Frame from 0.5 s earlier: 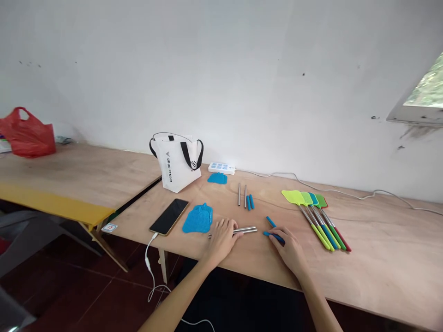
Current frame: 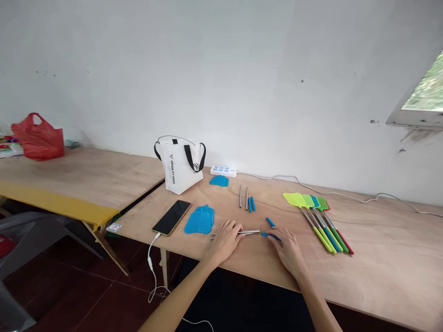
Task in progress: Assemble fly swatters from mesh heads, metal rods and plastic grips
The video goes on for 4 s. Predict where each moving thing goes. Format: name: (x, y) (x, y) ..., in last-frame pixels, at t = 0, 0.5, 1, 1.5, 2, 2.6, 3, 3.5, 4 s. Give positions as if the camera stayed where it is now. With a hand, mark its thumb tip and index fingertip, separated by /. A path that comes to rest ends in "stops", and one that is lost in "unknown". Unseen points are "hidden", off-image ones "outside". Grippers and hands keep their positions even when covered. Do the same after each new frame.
blue plastic grip: (271, 236) (272, 235) (271, 234) (256, 240) (257, 231) (259, 233) (262, 248) (263, 251) (260, 244)
blue plastic grip: (272, 225) (272, 225) (272, 225) (272, 225) (272, 225) (272, 229) (266, 230) (262, 233) (275, 226)
metal rod: (239, 232) (242, 235) (241, 234) (234, 238) (233, 229) (233, 234) (234, 239) (235, 243) (231, 239)
left hand: (244, 234)/(242, 235) (247, 236)/(247, 238) (247, 234)/(246, 237) (250, 240)/(249, 243) (246, 235)/(246, 237) (245, 231)/(243, 235) (243, 231)/(241, 235) (255, 247)/(247, 241) (247, 232)/(244, 235)
right hand: (270, 235)/(266, 235) (272, 234)/(265, 234) (271, 234)/(264, 233) (258, 239)/(250, 238) (266, 236)/(258, 229) (283, 233)/(274, 229) (278, 234)/(267, 230) (273, 237)/(262, 233) (285, 230)/(276, 225)

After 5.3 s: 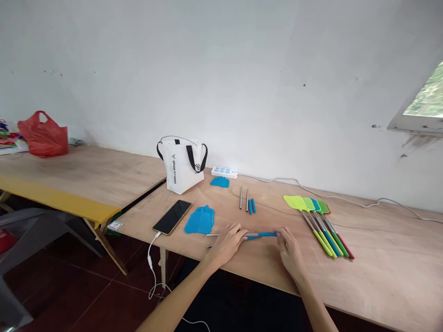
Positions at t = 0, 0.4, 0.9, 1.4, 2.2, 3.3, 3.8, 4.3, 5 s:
blue plastic grip: (252, 238) (252, 239) (253, 240) (266, 239) (268, 237) stops
blue plastic grip: (268, 234) (260, 236) (255, 238) (269, 236) (271, 234) (269, 233) (268, 229) stops
metal rod: (227, 243) (227, 243) (227, 243) (242, 233) stops
metal rod: (236, 234) (232, 235) (229, 234) (245, 231) (245, 228) (244, 227) (244, 224) stops
left hand: (246, 236)/(248, 236) (248, 238)/(252, 233) (247, 241)/(248, 235) (243, 237)/(245, 236) (245, 238)/(246, 231) (245, 237)/(246, 232) (232, 231)/(242, 227) (234, 229)/(237, 222) (234, 229)/(237, 223)
right hand: (278, 234)/(269, 233) (270, 239)/(260, 237) (255, 243)/(247, 236) (271, 240)/(263, 232) (299, 239)/(294, 243) (285, 241)/(279, 243) (272, 238)/(265, 233) stops

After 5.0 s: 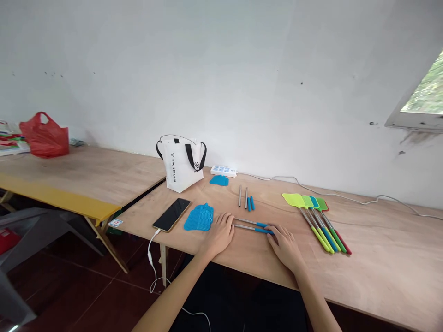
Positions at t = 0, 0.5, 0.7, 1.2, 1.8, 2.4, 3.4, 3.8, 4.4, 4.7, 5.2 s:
left hand: (233, 225)/(236, 220) (233, 225)/(236, 220) (233, 226)/(236, 219) (233, 225)/(236, 220) (233, 226)/(236, 220) (187, 209)/(175, 199) (188, 211)/(169, 205) (187, 213)/(170, 208) (184, 209)/(170, 201) (185, 208)/(170, 199) (184, 212)/(170, 203)

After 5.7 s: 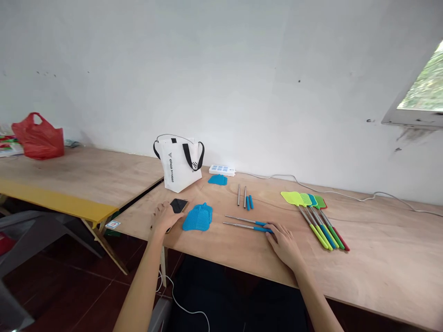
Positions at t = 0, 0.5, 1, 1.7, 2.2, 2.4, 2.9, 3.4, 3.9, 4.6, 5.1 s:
blue plastic grip: (265, 224) (264, 228) (263, 231) (262, 227) (263, 227) (263, 229) (272, 219) (272, 238) (278, 239) (275, 243) (313, 258)
metal rod: (241, 219) (241, 220) (241, 222) (239, 222) (239, 221) (238, 223) (256, 195) (270, 204) (262, 222) (259, 228) (271, 240)
blue mesh swatter head: (197, 219) (197, 219) (197, 219) (197, 219) (199, 217) (200, 217) (207, 200) (217, 212) (223, 220) (228, 224) (227, 226)
left hand: (182, 213)/(169, 204) (231, 220)/(237, 214) (245, 235)/(246, 222) (240, 232)/(244, 225) (210, 215)/(203, 204) (205, 221)/(192, 205) (208, 201)/(205, 194) (222, 203)/(219, 205) (230, 208)/(224, 209) (236, 214)/(228, 212) (238, 217)/(228, 218)
right hand: (268, 233)/(263, 229) (267, 233)/(262, 231) (266, 235)/(259, 232) (263, 234)/(262, 235) (264, 234)/(263, 234) (266, 231)/(264, 232) (275, 224)/(272, 214) (270, 224)/(262, 220) (264, 232)/(258, 217) (260, 234)/(251, 226) (264, 239)/(255, 233)

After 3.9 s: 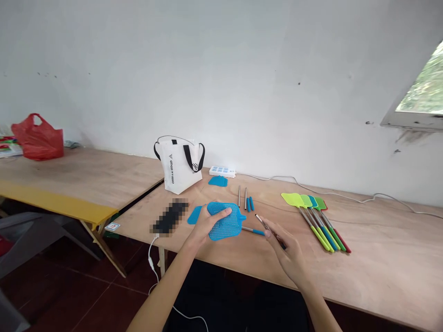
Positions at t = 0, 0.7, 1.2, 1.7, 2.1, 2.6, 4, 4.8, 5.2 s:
blue plastic grip: (262, 233) (262, 233) (262, 233) (262, 233) (262, 233) (262, 233) (274, 232) (287, 257) (285, 255)
blue plastic grip: (280, 241) (277, 245) (315, 260) (307, 258) (294, 260) (260, 243) (269, 245) stops
metal rod: (242, 228) (242, 228) (242, 228) (242, 228) (242, 228) (242, 228) (256, 215) (260, 231) (256, 234)
metal rod: (264, 223) (261, 230) (273, 242) (270, 246) (262, 247) (239, 237) (246, 238) stops
blue mesh swatter head: (225, 221) (230, 226) (229, 228) (229, 233) (226, 230) (215, 234) stops
blue mesh swatter head: (198, 216) (198, 216) (198, 216) (198, 216) (198, 216) (204, 215) (200, 202) (227, 215) (227, 216)
left hand: (232, 210)/(225, 211) (238, 215)/(229, 214) (239, 219)/(230, 219) (243, 225)/(233, 227) (240, 226)/(232, 225) (213, 222)/(209, 215) (201, 192)/(199, 195) (226, 203)/(225, 207) (227, 204)/(226, 207)
right hand: (266, 234)/(259, 219) (262, 236)/(253, 227) (265, 240)/(256, 235) (261, 242)/(250, 241) (253, 242)/(245, 238) (252, 238)/(248, 235) (269, 227)/(264, 227) (261, 234)/(254, 223) (257, 236)/(250, 228)

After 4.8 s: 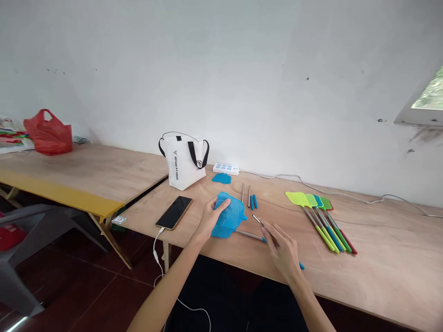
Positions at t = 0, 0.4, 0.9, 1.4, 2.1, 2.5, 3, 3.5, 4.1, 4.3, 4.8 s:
blue plastic grip: (291, 255) (289, 253) (312, 258) (305, 259) (280, 238) (282, 234) (273, 231) (270, 228) (273, 229) stops
blue plastic grip: (271, 242) (271, 242) (271, 242) (271, 242) (271, 242) (271, 242) (271, 242) (270, 235) (276, 242) (285, 250) (289, 251)
metal rod: (266, 229) (261, 231) (271, 237) (270, 241) (256, 226) (254, 225) (248, 223) (246, 222) (251, 223) stops
metal rod: (249, 234) (249, 234) (249, 234) (249, 234) (249, 234) (249, 234) (249, 234) (245, 231) (251, 232) (256, 240) (260, 241)
blue mesh swatter head: (230, 211) (230, 212) (233, 214) (236, 220) (229, 211) (224, 216) (220, 213) stops
left hand: (230, 200)/(228, 204) (231, 200)/(230, 204) (236, 204)/(231, 210) (240, 217)/(229, 222) (229, 202)/(227, 205) (223, 207)/(221, 207) (219, 207)/(216, 199) (225, 216)/(222, 207) (239, 228)/(239, 232) (244, 233)/(244, 236) (245, 237)/(244, 240)
right hand: (265, 231)/(258, 220) (261, 233)/(253, 225) (265, 234)/(259, 228) (262, 236)/(258, 243) (269, 233)/(264, 228) (280, 235)/(279, 235) (280, 241)/(275, 232) (272, 235)/(274, 236) (255, 238)/(252, 232) (248, 238)/(246, 234) (254, 239)/(246, 238)

